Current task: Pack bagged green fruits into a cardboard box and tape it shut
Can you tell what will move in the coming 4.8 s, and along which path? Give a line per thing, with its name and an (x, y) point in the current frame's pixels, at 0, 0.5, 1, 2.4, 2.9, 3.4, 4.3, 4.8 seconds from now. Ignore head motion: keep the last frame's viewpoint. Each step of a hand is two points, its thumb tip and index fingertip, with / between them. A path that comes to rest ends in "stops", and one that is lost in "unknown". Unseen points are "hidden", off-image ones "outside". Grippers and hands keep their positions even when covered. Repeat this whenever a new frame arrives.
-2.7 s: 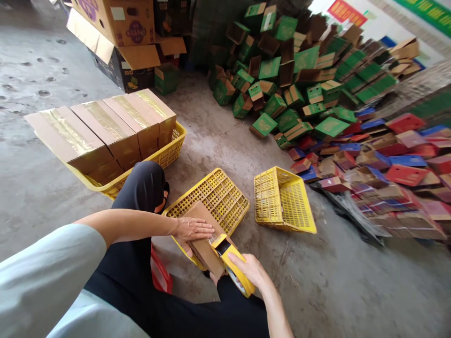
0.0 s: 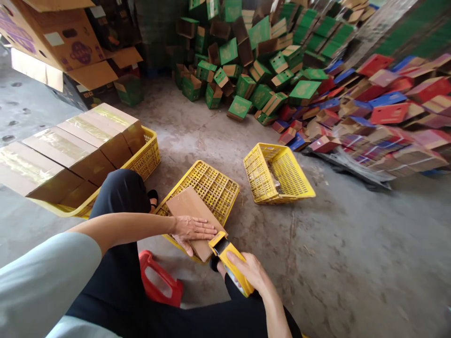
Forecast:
small brown cardboard box: (195, 222) (196, 221) (197, 222) (196, 225) (193, 223) (199, 235) (171, 227) (175, 223)
yellow tape dispenser: (231, 262) (237, 271) (239, 275) hidden (236, 271) (260, 278) (214, 233) (214, 236)
left hand: (195, 254)/(216, 237) (196, 260)/(218, 239) (198, 265)/(219, 246) (200, 213)/(202, 197) (188, 187)/(181, 198) (179, 194)/(182, 203) (165, 235)/(187, 215) (168, 228)/(188, 215)
right hand: (227, 250)/(233, 265) (235, 261)/(238, 272) (236, 267)/(239, 276) unknown

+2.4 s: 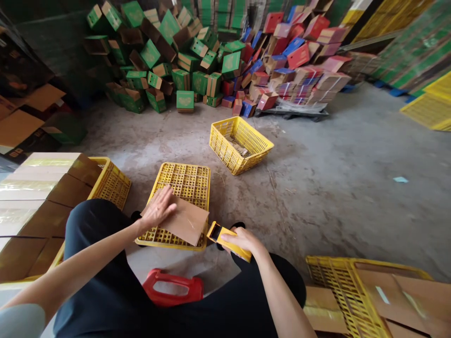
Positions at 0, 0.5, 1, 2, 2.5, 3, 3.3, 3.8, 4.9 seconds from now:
small brown cardboard box: (178, 218) (178, 218) (187, 225) (137, 227) (144, 223) (141, 223) (137, 222) (142, 219) (145, 217)
yellow tape dispenser: hidden (223, 235) (225, 224) (177, 211) (178, 214) (181, 215) (183, 216) hidden (205, 227)
left hand: (175, 205)/(173, 191) (157, 189)/(158, 203) (151, 199)/(162, 207) (134, 236)/(149, 209) (138, 230)/(154, 210) (136, 237)/(151, 211) (135, 250)/(158, 212) (135, 246)/(156, 213) (146, 246)/(167, 218)

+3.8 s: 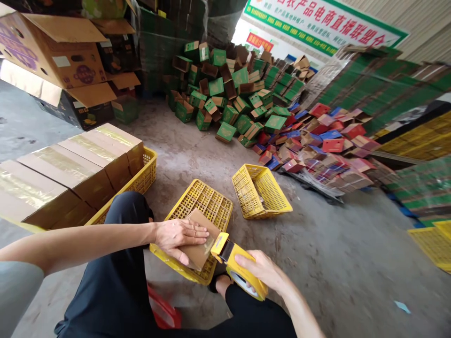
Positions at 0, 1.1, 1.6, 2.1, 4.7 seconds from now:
small brown cardboard box: (195, 240) (197, 240) (196, 240) (200, 239) (201, 258)
left hand: (187, 266)/(208, 241) (196, 271)/(213, 250) (204, 277)/(222, 261) (207, 269)/(222, 258) (189, 271)/(200, 236)

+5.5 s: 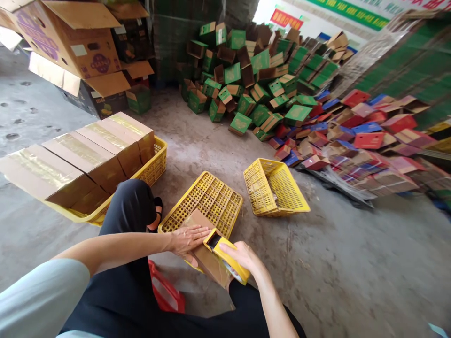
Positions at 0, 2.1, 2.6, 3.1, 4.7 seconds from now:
small brown cardboard box: (207, 251) (194, 235) (195, 234) (197, 237) (201, 235)
yellow tape dispenser: (227, 254) hidden (235, 270) hidden (243, 286)
left hand: (196, 266)/(211, 234) (193, 266)/(211, 238) (194, 264)/(211, 238) (203, 279)/(220, 245) (206, 297)/(227, 262)

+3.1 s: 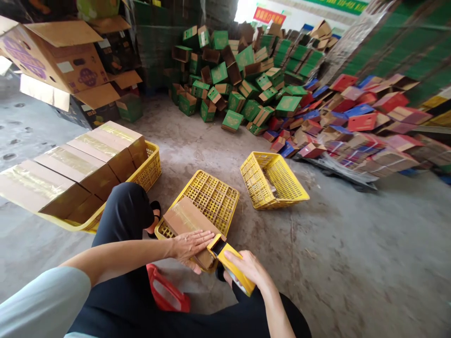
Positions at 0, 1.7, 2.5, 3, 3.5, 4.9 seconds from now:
small brown cardboard box: (192, 233) (196, 231) (195, 235) (193, 233) (201, 258) (187, 239)
yellow tape dispenser: hidden (241, 277) (242, 285) (240, 278) (256, 286) (232, 270)
left hand: (200, 274)/(215, 239) (205, 292)/(223, 255) (201, 251)/(208, 229) (182, 198)/(177, 213) (186, 221)/(186, 224) (171, 248)/(192, 224)

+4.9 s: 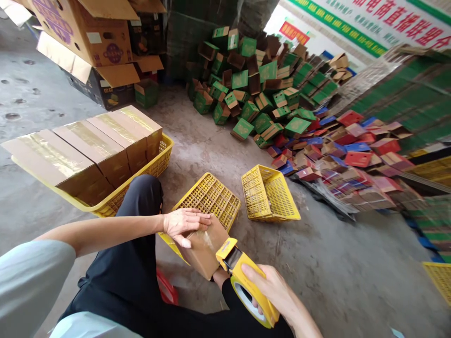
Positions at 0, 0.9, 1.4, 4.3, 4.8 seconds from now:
yellow tape dispenser: (247, 282) (242, 274) (250, 288) (233, 256) (215, 230)
left hand: (190, 251)/(208, 231) (192, 259)/(217, 241) (194, 272)/(223, 249) (200, 206)/(205, 218) (194, 228)/(201, 209)
right hand: (240, 264)/(246, 281) (238, 261)/(242, 276) (246, 271)/(251, 288) (231, 247)/(234, 259) (209, 218)/(214, 233)

